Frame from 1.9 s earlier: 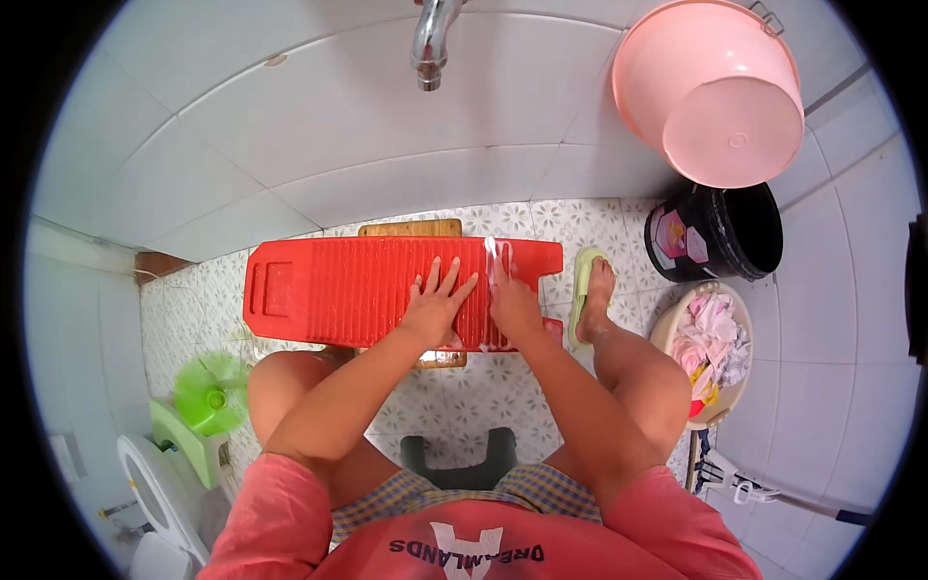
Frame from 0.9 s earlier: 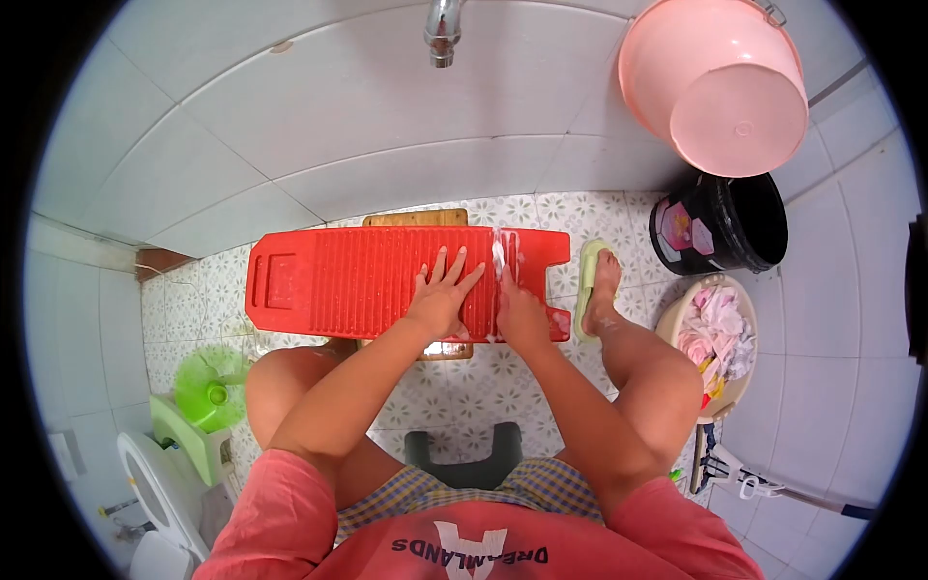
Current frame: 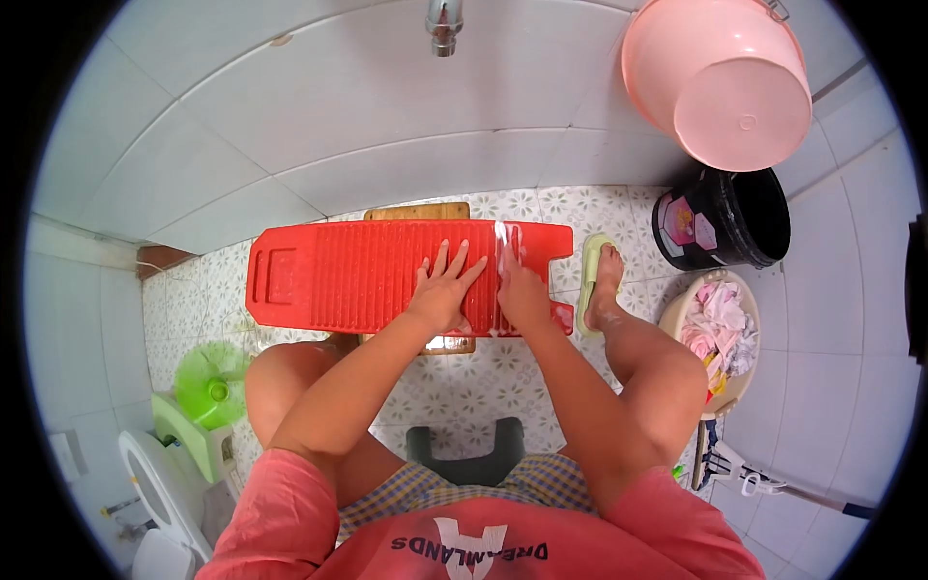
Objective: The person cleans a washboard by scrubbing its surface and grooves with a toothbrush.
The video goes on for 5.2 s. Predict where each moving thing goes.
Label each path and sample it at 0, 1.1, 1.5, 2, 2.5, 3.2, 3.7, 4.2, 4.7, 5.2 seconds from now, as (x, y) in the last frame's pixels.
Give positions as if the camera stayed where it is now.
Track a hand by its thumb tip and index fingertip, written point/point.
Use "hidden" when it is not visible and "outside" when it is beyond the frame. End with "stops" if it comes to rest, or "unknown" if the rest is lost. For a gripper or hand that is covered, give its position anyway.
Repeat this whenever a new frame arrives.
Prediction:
pink and white toothbrush: (509, 258) (509, 289) (510, 264) (508, 298) (509, 259) (509, 297) (509, 269) (510, 287) (510, 268) (511, 290)
right hand: (504, 283)/(509, 249) (504, 312)/(509, 275) (506, 287)/(508, 255) (504, 316)/(509, 281) (505, 279)/(508, 250) (504, 320)/(510, 282) (507, 293)/(510, 256) (505, 312)/(509, 272) (506, 290)/(509, 255) (506, 313)/(509, 275)

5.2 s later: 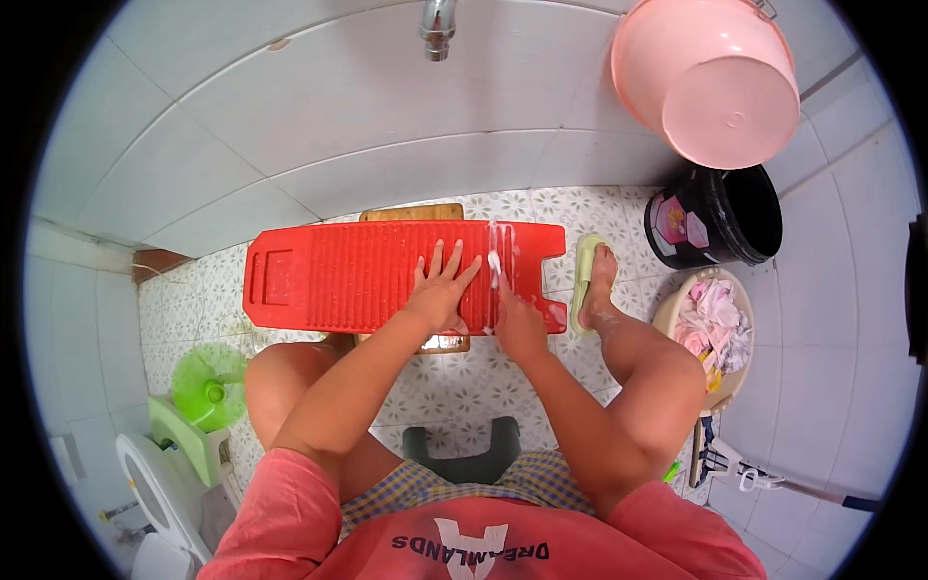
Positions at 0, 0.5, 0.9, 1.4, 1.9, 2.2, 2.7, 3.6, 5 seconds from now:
pink and white toothbrush: (505, 289) (502, 272) (503, 292) (503, 263) (505, 279) (504, 256) (505, 295) (506, 306) (504, 279)
right hand: (500, 311)/(503, 274) (499, 295)/(501, 260) (501, 316)/(502, 278) (501, 285)/(503, 251) (501, 306)/(503, 266) (500, 278)/(503, 245) (500, 320)/(505, 280) (501, 328)/(505, 292) (501, 303)/(503, 266)

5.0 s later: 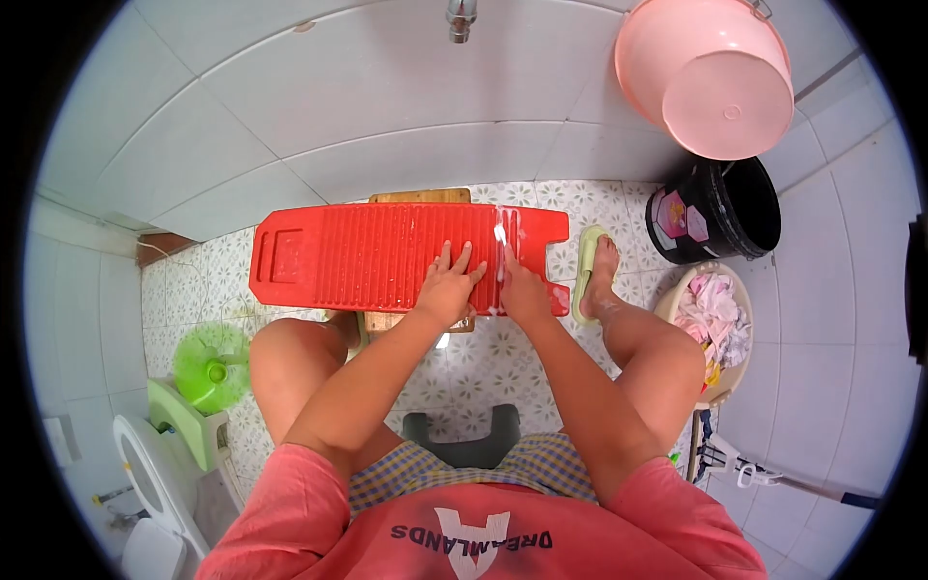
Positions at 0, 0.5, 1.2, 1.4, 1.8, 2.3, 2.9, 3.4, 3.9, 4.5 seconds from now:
pink and white toothbrush: (509, 261) (509, 295) (508, 289) (509, 299) (509, 263) (510, 305) (510, 282) (510, 284) (510, 305) (509, 288)
right hand: (505, 284)/(508, 248) (507, 313)/(509, 281) (506, 305)/(509, 274) (506, 318)/(509, 287) (508, 281)/(508, 255) (507, 321)/(508, 294) (508, 299)/(508, 269) (508, 302)/(507, 274) (508, 322)/(508, 295) (509, 306)/(508, 277)

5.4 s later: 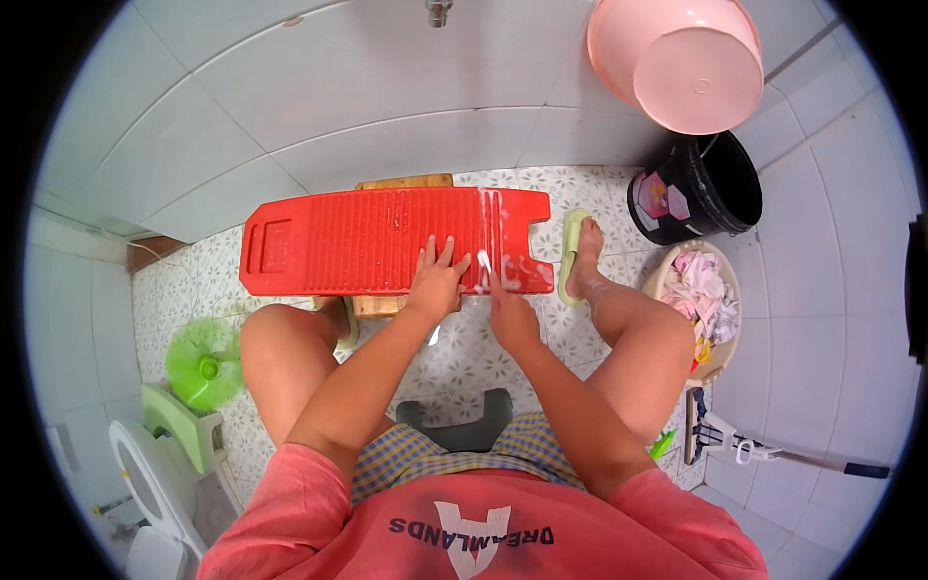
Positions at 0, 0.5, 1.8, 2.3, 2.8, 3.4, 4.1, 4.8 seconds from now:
pink and white toothbrush: (496, 287) (495, 281) (495, 311) (494, 275) (495, 296) (495, 309) (483, 315) (494, 293)
right hand: (494, 302)/(493, 274) (493, 300)/(493, 271) (492, 328)/(492, 299) (492, 292)/(492, 265) (492, 313)/(492, 284) (493, 324)/(493, 295) (483, 333)/(486, 305) (496, 314)/(491, 283)

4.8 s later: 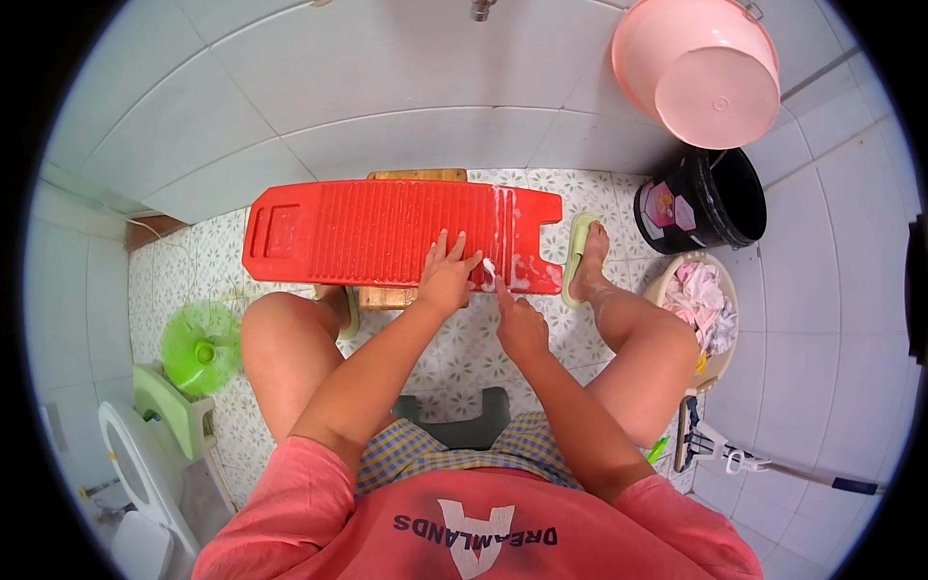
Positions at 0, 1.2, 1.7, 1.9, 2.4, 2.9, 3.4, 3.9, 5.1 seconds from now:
pink and white toothbrush: (503, 291) (502, 305) (503, 277) (502, 302) (503, 264) (502, 297) (501, 281) (503, 274) (502, 300)
right hand: (504, 313)/(501, 281) (501, 308)/(509, 319) (499, 281)/(507, 292) (499, 306)/(508, 316) (500, 268)/(507, 284) (501, 296)/(511, 299) (499, 287)/(512, 287) (498, 281)/(509, 278) (500, 304)/(511, 307)

